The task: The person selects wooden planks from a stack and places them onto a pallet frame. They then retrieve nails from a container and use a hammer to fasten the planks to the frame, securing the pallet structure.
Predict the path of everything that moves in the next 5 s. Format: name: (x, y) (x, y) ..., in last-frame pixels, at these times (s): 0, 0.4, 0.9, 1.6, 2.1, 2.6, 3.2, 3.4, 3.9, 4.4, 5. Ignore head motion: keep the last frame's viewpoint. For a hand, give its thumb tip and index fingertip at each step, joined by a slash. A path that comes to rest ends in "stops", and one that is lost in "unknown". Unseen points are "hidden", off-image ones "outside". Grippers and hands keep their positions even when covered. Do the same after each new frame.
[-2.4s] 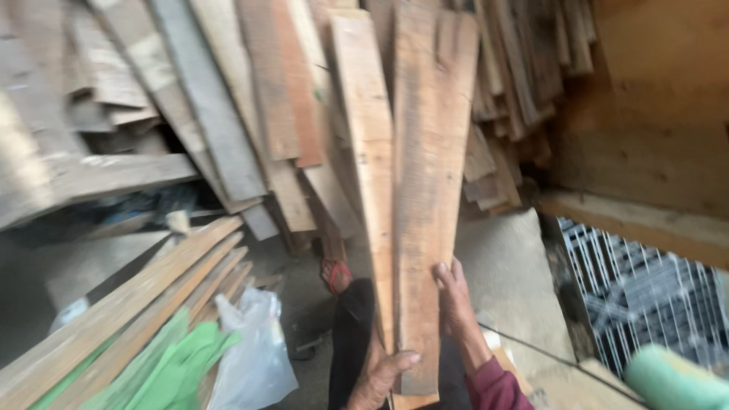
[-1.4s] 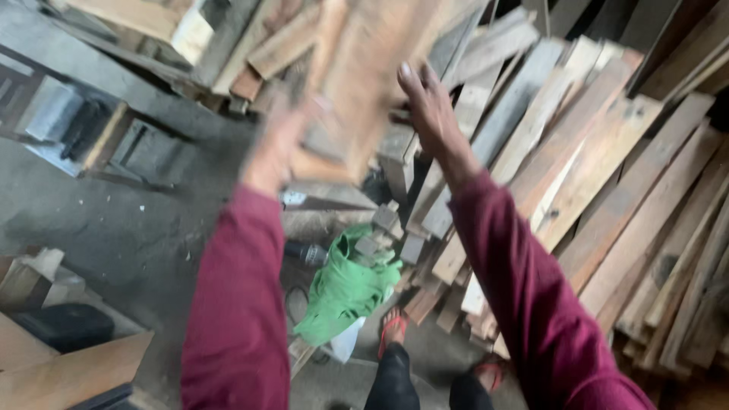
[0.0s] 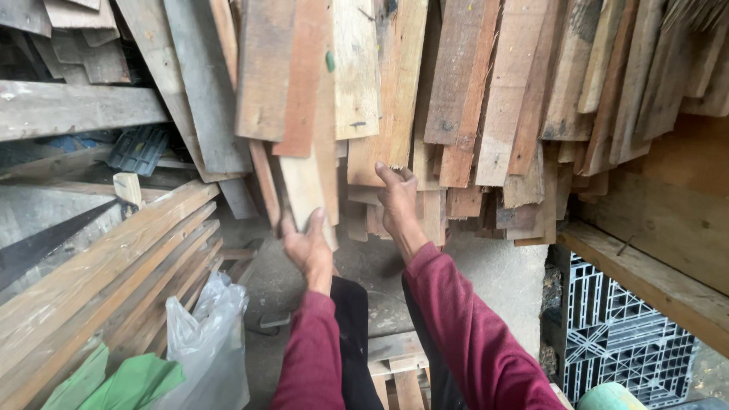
pair of cream and orange planks: (374, 74) (362, 81) (330, 71) (379, 253) (370, 324) (250, 176) outside stops
left hand: (321, 209)/(295, 204) (363, 170)/(335, 154) (305, 110)/(309, 99) outside outside outside unknown
right hand: (381, 168)/(407, 169) (379, 162)/(396, 158) (347, 155)/(373, 140) outside/(435, 390) outside outside unknown

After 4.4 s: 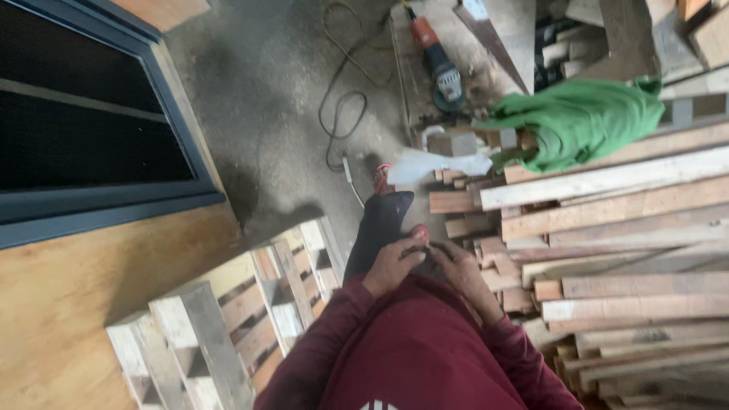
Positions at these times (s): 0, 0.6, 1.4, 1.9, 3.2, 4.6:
pale yellow plank: (721, 13) (721, 13) (721, 13) (721, 13) hidden outside
left hand: (421, 259)/(424, 244) (375, 111)/(380, 104) outside outside outside outside
right hand: (437, 257)/(433, 246) (382, 105)/(381, 101) outside outside outside outside

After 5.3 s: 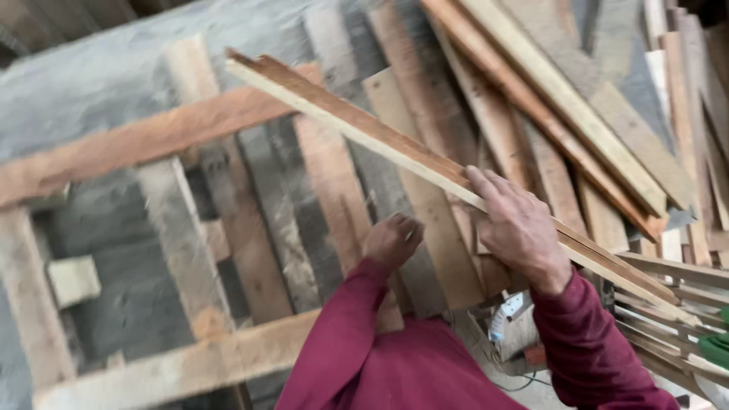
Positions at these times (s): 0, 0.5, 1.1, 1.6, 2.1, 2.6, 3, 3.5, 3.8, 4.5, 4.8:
tan plank with dark marks: (444, 171) (203, 314) (184, 329) (141, 328) (153, 297) (116, 244) (119, 231) (117, 236) (121, 236) (121, 231) (126, 232)
greyish-pink plank: (350, 242) (248, 313) (252, 350) stops
pale yellow plank: (439, 184) (268, 338) (258, 378) stops
left hand: (420, 228)/(416, 227) (308, 364)/(308, 354) (205, 353)/(188, 300) (144, 306)/(122, 277) (226, 314)/(213, 271) (186, 262)/(166, 222) (279, 222)/(266, 179) (281, 214)/(271, 176) (280, 213)/(272, 174) (280, 211)/(275, 173) (282, 214)/(279, 173)
right hand: (472, 202)/(471, 165) (165, 364)/(130, 352) (230, 321)/(239, 281) (198, 283)/(201, 260) (353, 247)/(366, 227) (298, 196)/(306, 193) (302, 191)/(311, 188) (301, 189)/(309, 188) (301, 190)/(308, 189) (300, 188)/(309, 187) (295, 186)/(306, 185)

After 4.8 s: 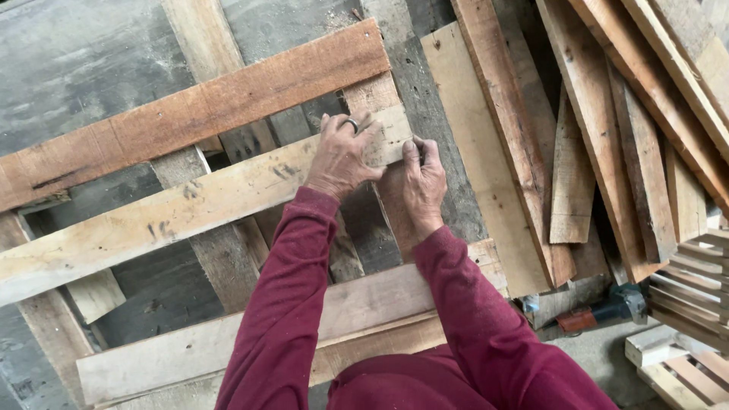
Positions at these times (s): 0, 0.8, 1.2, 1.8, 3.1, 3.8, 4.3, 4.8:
tan plank with dark marks: (196, 205) (224, 203) stops
greyish-pink plank: (313, 314) (266, 314) (245, 292) (242, 276) (250, 274) (250, 274) (250, 274) (246, 280)
pale yellow plank: (330, 341) (330, 341) (330, 341) (330, 341) (263, 320) (272, 321) (257, 326) (271, 327)
left hand: (378, 176)/(379, 124) (392, 325)/(379, 267) (368, 294)/(360, 243) (392, 263)/(376, 207) (414, 307)/(397, 276) (380, 313)/(370, 274) (366, 307)/(346, 273) (340, 278)/(336, 233)
right hand: (410, 141)/(412, 140) (455, 249)/(460, 239) (440, 221)/(448, 207) (428, 225)/(429, 210) (469, 263)/(464, 239) (452, 261)/(453, 242) (451, 273)/(445, 257) (430, 239)/(443, 219)

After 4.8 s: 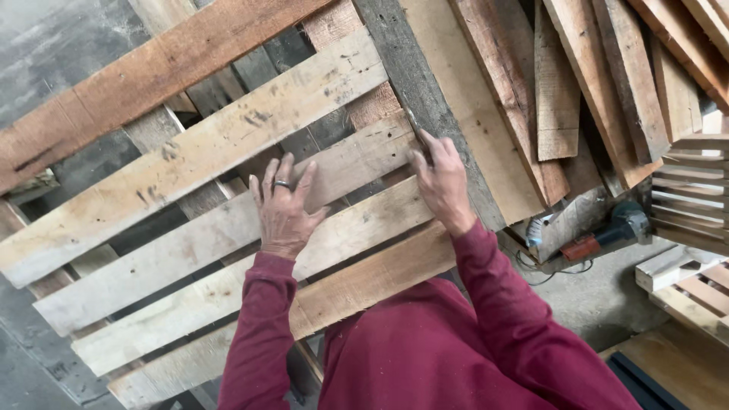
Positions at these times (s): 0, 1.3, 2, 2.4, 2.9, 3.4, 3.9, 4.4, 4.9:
greyish-pink plank: (233, 222) (242, 191) (242, 191) (242, 191) (231, 207) (236, 210) (253, 222) stops
pale yellow plank: (256, 279) (256, 279) (256, 279) (256, 279) (256, 279) (256, 279) (273, 283) (280, 287) (278, 280)
left hand: (330, 213)/(317, 164) (299, 144)/(274, 86) (290, 137)/(272, 89) (293, 138)/(274, 89) (358, 189)/(351, 139) (360, 189)/(353, 140) (414, 241)/(398, 195) (411, 240)/(401, 194) (416, 238)/(406, 193)
right hand: (414, 155)/(425, 133) (386, 57)/(389, 53) (381, 54)/(383, 54) (382, 55)/(384, 52) (412, 127)/(415, 120) (413, 129)/(415, 125) (446, 202)/(446, 195) (450, 199)/(449, 196) (450, 197)/(453, 194)

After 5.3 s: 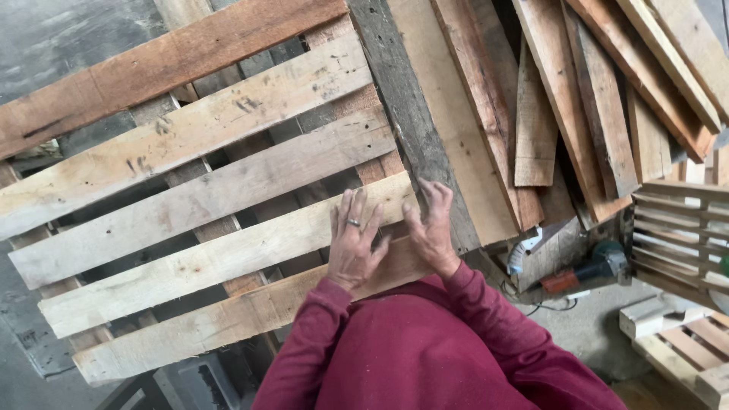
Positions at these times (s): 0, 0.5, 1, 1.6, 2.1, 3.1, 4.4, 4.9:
greyish-pink plank: (211, 196) (231, 194) (233, 187) (238, 162) hidden hidden hidden hidden
pale yellow plank: (233, 255) (248, 238) (248, 238) (248, 238) (248, 238) hidden hidden hidden
left hand: (391, 239)/(380, 204) (369, 125)/(360, 96) (381, 101)/(371, 72) (329, 255)/(312, 236) outside outside outside outside
right hand: (407, 205)/(422, 179) (395, 137)/(403, 111) (399, 133)/(403, 113) (335, 249)/(326, 243) outside outside/(283, 409) outside outside

